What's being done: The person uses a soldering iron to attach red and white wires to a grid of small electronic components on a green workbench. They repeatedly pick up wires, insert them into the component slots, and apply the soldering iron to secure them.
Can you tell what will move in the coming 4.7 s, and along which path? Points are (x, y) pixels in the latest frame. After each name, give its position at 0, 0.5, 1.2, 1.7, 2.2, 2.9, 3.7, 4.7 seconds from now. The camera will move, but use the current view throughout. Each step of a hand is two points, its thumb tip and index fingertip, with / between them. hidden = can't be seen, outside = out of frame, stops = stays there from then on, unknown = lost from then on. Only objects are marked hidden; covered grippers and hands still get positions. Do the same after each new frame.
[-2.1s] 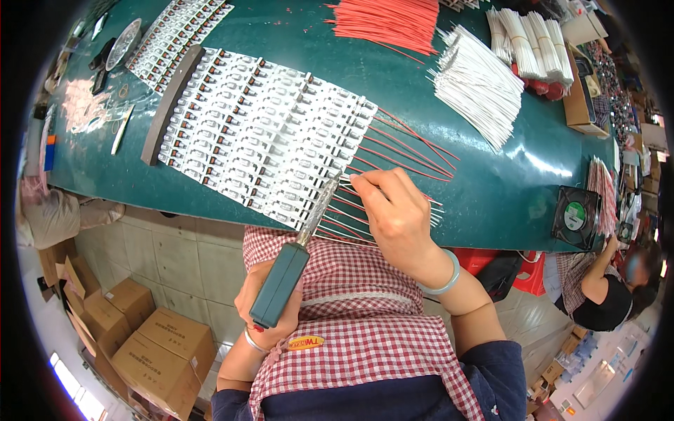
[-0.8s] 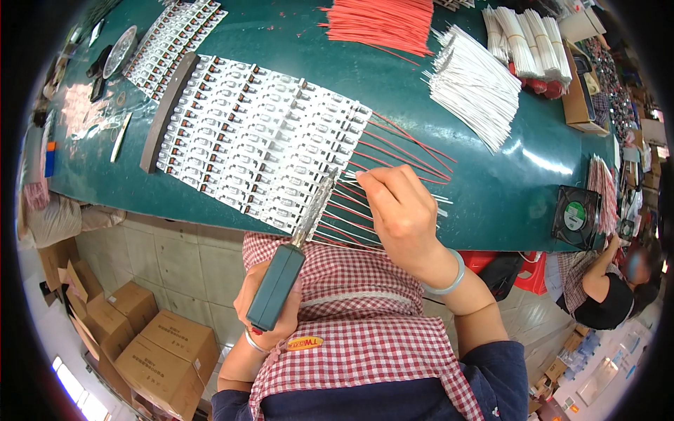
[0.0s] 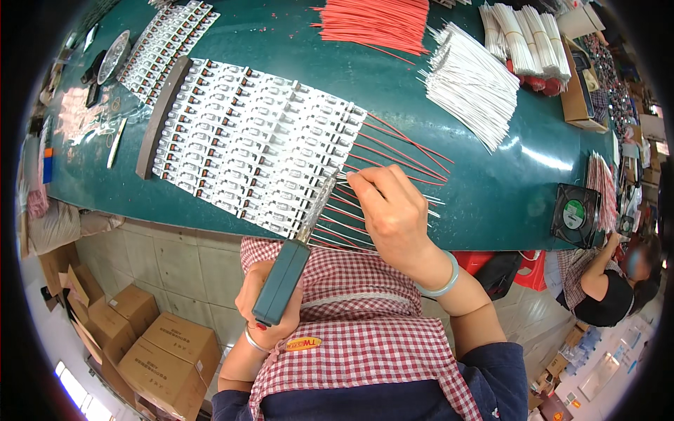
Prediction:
dark green soldering gun: (288, 269) (280, 275) (255, 270) (261, 261) (284, 262) (281, 267) (279, 271) (246, 273)
small bunch of white wires: (391, 192) (390, 191) (389, 192) (398, 185) (396, 174) stops
left hand: (294, 280)/(290, 270) (292, 280)/(287, 269) (279, 286)/(265, 269) (294, 288)/(275, 260) (298, 279)/(290, 259) (297, 278)/(292, 267) (295, 282)/(289, 270) (270, 279)/(256, 260)
right hand: (361, 198)/(355, 177) (362, 191)/(353, 175) (361, 200)/(354, 177) (373, 193)/(366, 171) (373, 180)/(361, 164) stops

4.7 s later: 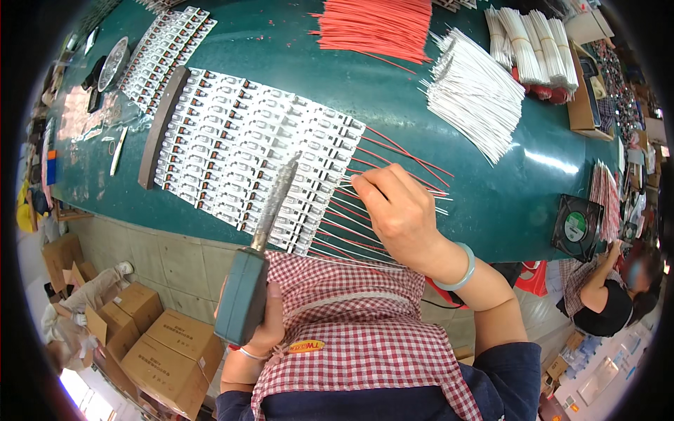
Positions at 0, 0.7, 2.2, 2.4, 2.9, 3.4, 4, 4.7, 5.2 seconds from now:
dark green soldering gun: (246, 281) (51, 125) (265, 269) (254, 268) (268, 264) (283, 262) (275, 271) (287, 256) (292, 255)
small bunch of white wires: (395, 191) (396, 192) (393, 192) (396, 188) (403, 178) (399, 179) (398, 179) (405, 168) (404, 167)
left hand: (269, 287)/(256, 268) (69, 124)/(65, 128) (282, 280)/(275, 268) (281, 285)/(269, 267) (288, 278)/(277, 262) (293, 274)/(289, 262) (289, 280)/(284, 269) (297, 269)/(293, 257) (298, 268)/(294, 257)

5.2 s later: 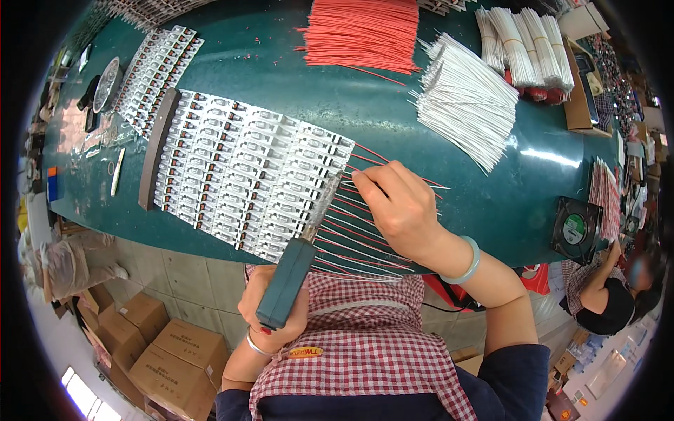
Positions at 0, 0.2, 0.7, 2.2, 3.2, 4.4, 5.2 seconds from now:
dark green soldering gun: (292, 269) (281, 275) (283, 264) (276, 265) (272, 264) (283, 247) (306, 245)
small bunch of white wires: hidden hidden hidden hidden (471, 131) (409, 162) (409, 164)
left hand: (299, 281)/(294, 271) (294, 286)/(288, 275) (298, 279)/(291, 265) (297, 278)/(287, 264) (293, 274)/(282, 262) (303, 267)/(293, 250) (317, 261)/(311, 254)
right hand: (368, 190)/(359, 175) (368, 190)/(359, 175) (375, 180)/(364, 162) (385, 172)/(380, 155) (448, 131)/(444, 121) (381, 170)/(370, 151) (378, 170)/(365, 149)

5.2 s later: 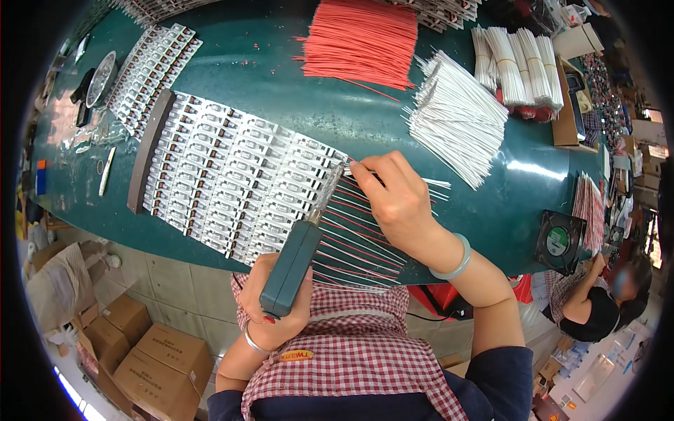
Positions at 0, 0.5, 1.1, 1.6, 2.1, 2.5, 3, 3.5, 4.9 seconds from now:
dark green soldering gun: (296, 255) (242, 267) (188, 282) (210, 305) (240, 325) stops
small bunch of white wires: (398, 179) (398, 179) (384, 186) (303, 242) (297, 255) (299, 254) (298, 254) (298, 254) (304, 246)
left hand: (306, 271)/(301, 264) (272, 288)/(249, 262) (211, 312)/(200, 278) (236, 315)/(215, 298) (257, 333)/(246, 323) (255, 328)/(246, 320) (253, 326)/(246, 320) (253, 330)/(244, 321) (251, 325)/(243, 316)
right hand: (368, 184)/(356, 163) (365, 185)/(356, 162) (355, 185)/(341, 170) (288, 251)/(266, 245) (283, 261)/(261, 253) (284, 259)/(263, 252) (281, 265)/(265, 251) (283, 260)/(262, 252) (284, 256)/(267, 241)

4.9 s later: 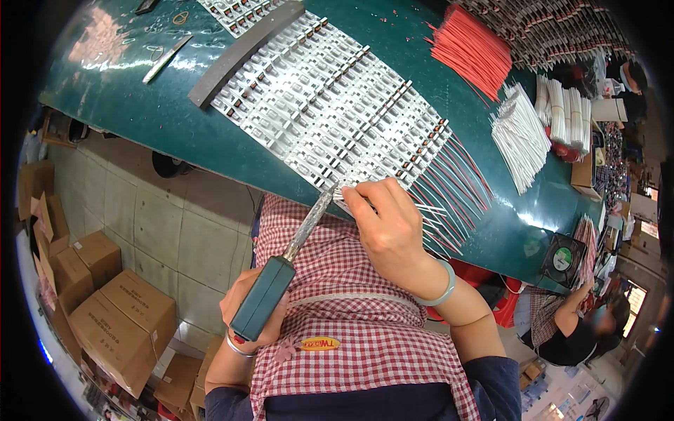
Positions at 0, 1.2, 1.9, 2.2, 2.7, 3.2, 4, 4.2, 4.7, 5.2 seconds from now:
dark green soldering gun: (271, 285) (259, 275) (242, 271) (240, 267) (235, 257) (230, 244) (240, 243) (236, 252) (247, 266) (269, 276)
small bunch of white wires: (390, 203) (393, 193) (397, 180) (524, 143) (512, 151) (504, 154) (507, 157) (521, 164) (409, 198) (399, 202)
left hand: (281, 292)/(276, 279) (275, 289)/(267, 272) (264, 283)/(254, 266) (260, 281)/(256, 262) (250, 266)/(240, 245) (271, 253)/(260, 232) (262, 265)/(247, 241) (268, 277)/(246, 242) (273, 293)/(263, 274) (281, 295)/(274, 281)
right hand: (358, 212)/(350, 189) (370, 198)/(360, 185) (367, 176)/(369, 167) (511, 133)/(512, 127) (490, 156)/(508, 141) (489, 149)/(491, 143) (487, 164)/(487, 161) (492, 155)/(488, 147) (375, 200)/(367, 186) (366, 208)/(357, 187)

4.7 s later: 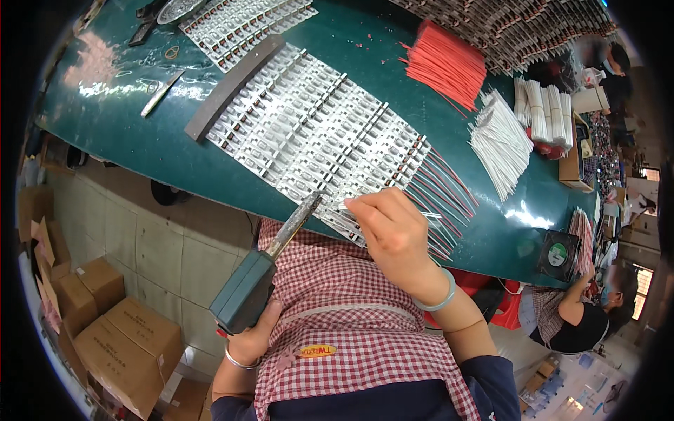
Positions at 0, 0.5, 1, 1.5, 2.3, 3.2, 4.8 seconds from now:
dark green soldering gun: (251, 279) (271, 288) (276, 284) (268, 288) (279, 278) (280, 276) (289, 263)
small bunch of white wires: (392, 210) (383, 214) (383, 214) (384, 214) (388, 208) (393, 202) (399, 193)
left hand: (275, 303)/(265, 286) (282, 305)/(275, 291) (285, 297)/(280, 287) (280, 302)/(274, 289) (288, 291)/(284, 279) (289, 288)/(284, 273) (295, 277)/(292, 265)
right hand: (361, 214)/(352, 202) (354, 222)/(345, 203) (352, 224)/(345, 204) (353, 225)/(345, 203) (358, 219)/(350, 196) (367, 206)/(358, 186) (369, 203)/(363, 179)

